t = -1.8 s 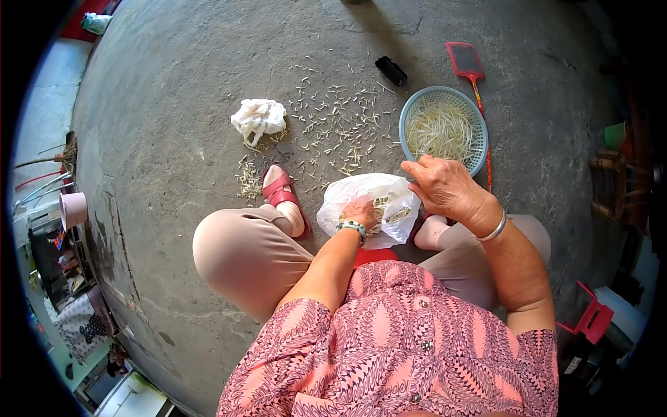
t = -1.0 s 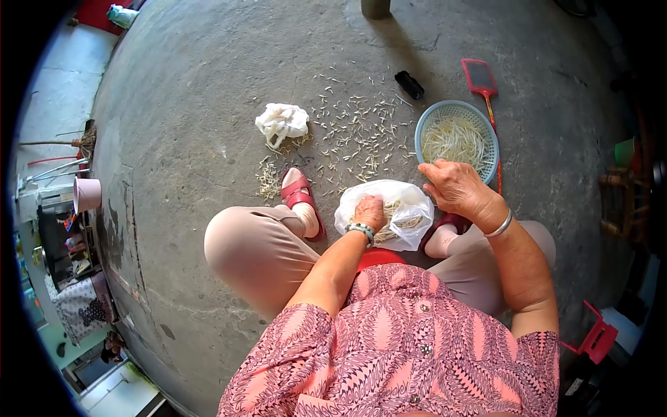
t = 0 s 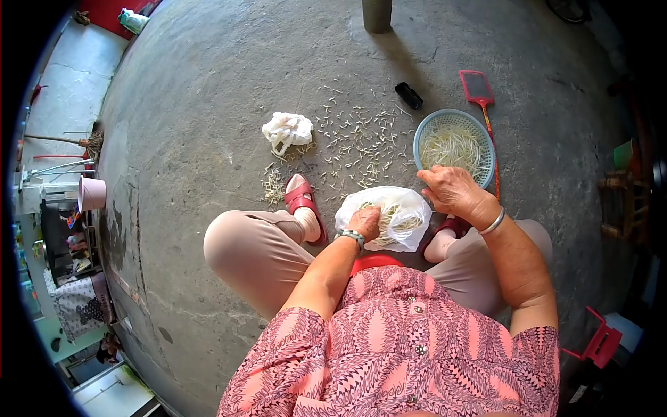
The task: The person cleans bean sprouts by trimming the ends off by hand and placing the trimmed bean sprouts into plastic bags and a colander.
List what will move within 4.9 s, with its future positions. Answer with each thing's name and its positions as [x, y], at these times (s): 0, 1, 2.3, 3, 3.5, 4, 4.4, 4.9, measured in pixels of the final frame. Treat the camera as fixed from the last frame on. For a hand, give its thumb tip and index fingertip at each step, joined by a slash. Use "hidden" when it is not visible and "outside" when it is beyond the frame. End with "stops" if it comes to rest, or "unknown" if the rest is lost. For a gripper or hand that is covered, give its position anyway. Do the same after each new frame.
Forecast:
small crumpled white plastic bag: [288, 131] [288, 131] [259, 131] [255, 141] [257, 147] [265, 147] stops
left hand: [373, 224]/[377, 214] [337, 134]/[335, 131] [292, 124]/[282, 106] [285, 142]/[274, 128] [290, 145]/[278, 131] [313, 123]/[306, 107] [317, 124]/[306, 111] [305, 129]/[287, 125]
right hand: [427, 192]/[426, 180] [433, 185]/[424, 163] [426, 160]/[417, 140] [429, 163]/[418, 142] stops

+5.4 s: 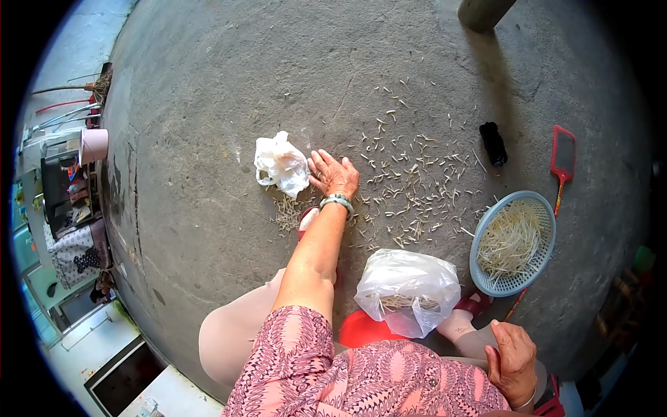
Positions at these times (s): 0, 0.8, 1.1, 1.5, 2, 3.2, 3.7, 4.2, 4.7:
small crumpled white plastic bag: [281, 164] [287, 170] [285, 175] [291, 178] stops
left hand: [346, 161]/[318, 151] [299, 176]/[280, 157] [314, 188]/[290, 172] [366, 231]/[354, 215] [362, 206]/[348, 175] [359, 186]/[361, 157] [360, 161]/[347, 136] [366, 140]/[351, 118] [373, 136]/[353, 113]
right hand: [489, 348]/[495, 324] [490, 352]/[495, 329] [486, 361]/[494, 340] [490, 366]/[499, 353] [488, 363]/[495, 348] [479, 359]/[484, 336] [476, 357]/[482, 333] [478, 352]/[483, 329] [482, 353]/[486, 329]

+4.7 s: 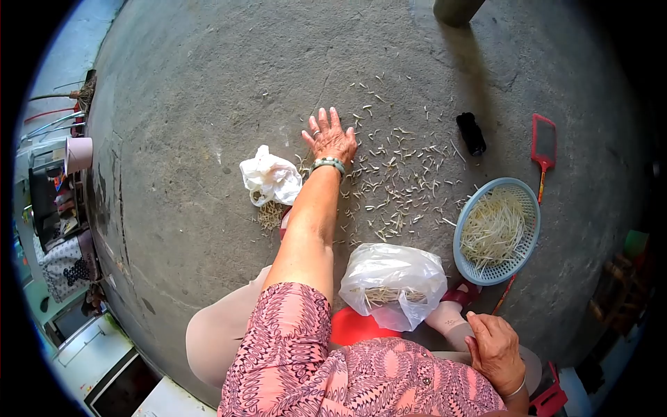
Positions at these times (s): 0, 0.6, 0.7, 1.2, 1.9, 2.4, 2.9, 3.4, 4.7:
large translucent plastic bag of sprouts: [393, 285] [393, 285] [393, 285] [393, 285] [393, 285] [394, 285] [394, 282] [391, 287] [394, 298]
left hand: [350, 131]/[330, 110] [343, 131]/[325, 112] [344, 136]/[327, 117] [380, 198]/[378, 192] [387, 296]/[395, 284] [397, 294]/[398, 281] [398, 279]/[403, 269] [384, 288]/[388, 281] [378, 287]/[376, 271]
right hand: [472, 340]/[474, 315] [473, 338]/[475, 314] [474, 339]/[476, 316] [475, 345]/[480, 324] [471, 350]/[476, 335] [464, 348]/[467, 333] [456, 348]/[458, 331] [455, 351]/[458, 336] [461, 337]/[464, 319]

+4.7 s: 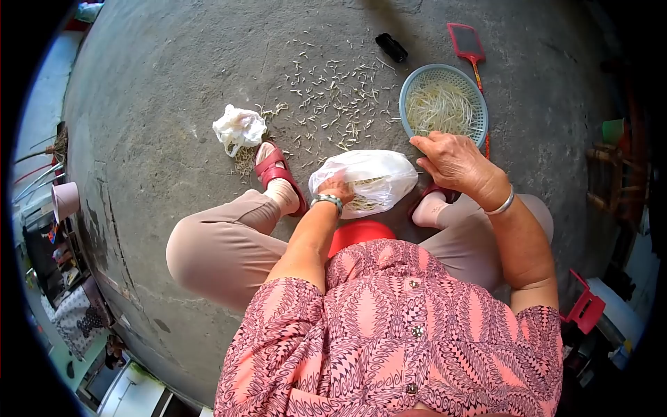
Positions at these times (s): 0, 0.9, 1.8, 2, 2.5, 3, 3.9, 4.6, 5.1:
large translucent plastic bag of sprouts: [365, 182] [370, 189] [383, 186] stops
bunch of bean sprouts: hidden [361, 185] [351, 191] [352, 190] [351, 178] [357, 180] [356, 155] [343, 159] [351, 154]
left hand: [351, 186]/[346, 175] [347, 187]/[341, 185] [334, 200]/[337, 196] [337, 199]/[343, 194] [358, 188]/[360, 185] [377, 181]/[383, 175] [388, 163]/[398, 168] [365, 158]/[373, 158] [379, 156]/[382, 161]
right hand: [425, 161]/[417, 140] [428, 163]/[429, 154] [433, 172]/[432, 164] [432, 175]/[433, 167] [432, 176]/[430, 169] [418, 178]/[410, 165] [411, 130]/[414, 125] [406, 142]/[404, 141] [408, 143]/[410, 138]

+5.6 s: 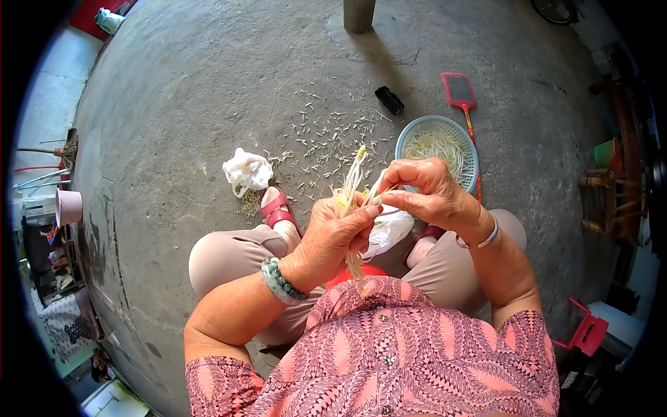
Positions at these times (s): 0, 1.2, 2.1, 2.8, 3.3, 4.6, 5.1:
bunch of bean sprouts: [350, 204] [347, 206] [338, 204] [316, 196] [312, 186] [351, 208] [357, 213]
left hand: [375, 207]/[374, 210] [365, 205]/[374, 211] [356, 197]/[367, 202] [324, 180]/[342, 180] [334, 176]/[341, 170] [373, 210]/[380, 213] [375, 216]/[384, 219]
right hand: [385, 198]/[384, 194] [377, 189]/[374, 185] [381, 152]/[376, 147] [395, 173]/[392, 179] [377, 189]/[369, 197] [377, 165]/[369, 168] [377, 191]/[372, 191]

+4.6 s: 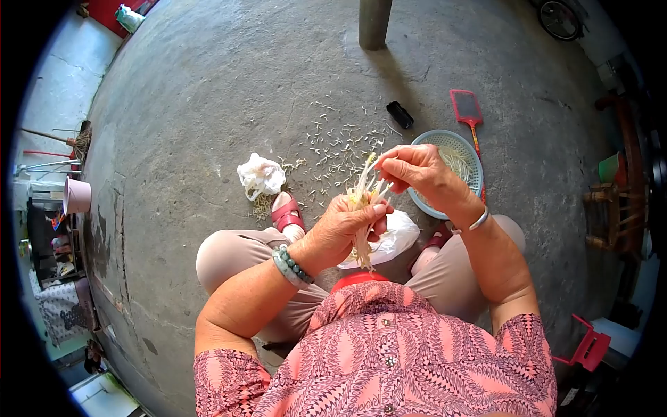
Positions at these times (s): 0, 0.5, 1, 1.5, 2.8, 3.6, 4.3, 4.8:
bunch of bean sprouts: [363, 203] [367, 208] [367, 206] [363, 205] [373, 220] [372, 226] [366, 217] [356, 205]
left hand: [382, 205]/[388, 209] [384, 211]/[392, 216] [377, 211]/[392, 213] [368, 212]/[385, 203] [372, 229]/[375, 231] [372, 235]/[371, 239] [376, 214]/[390, 216] [359, 206]/[377, 197]
right hand: [387, 165]/[380, 168] [386, 189]/[382, 190] [388, 169]/[396, 173] [388, 182]/[384, 169] [386, 206]/[378, 203] [384, 216]/[390, 216] [382, 150]/[377, 138] [395, 155]/[391, 150]

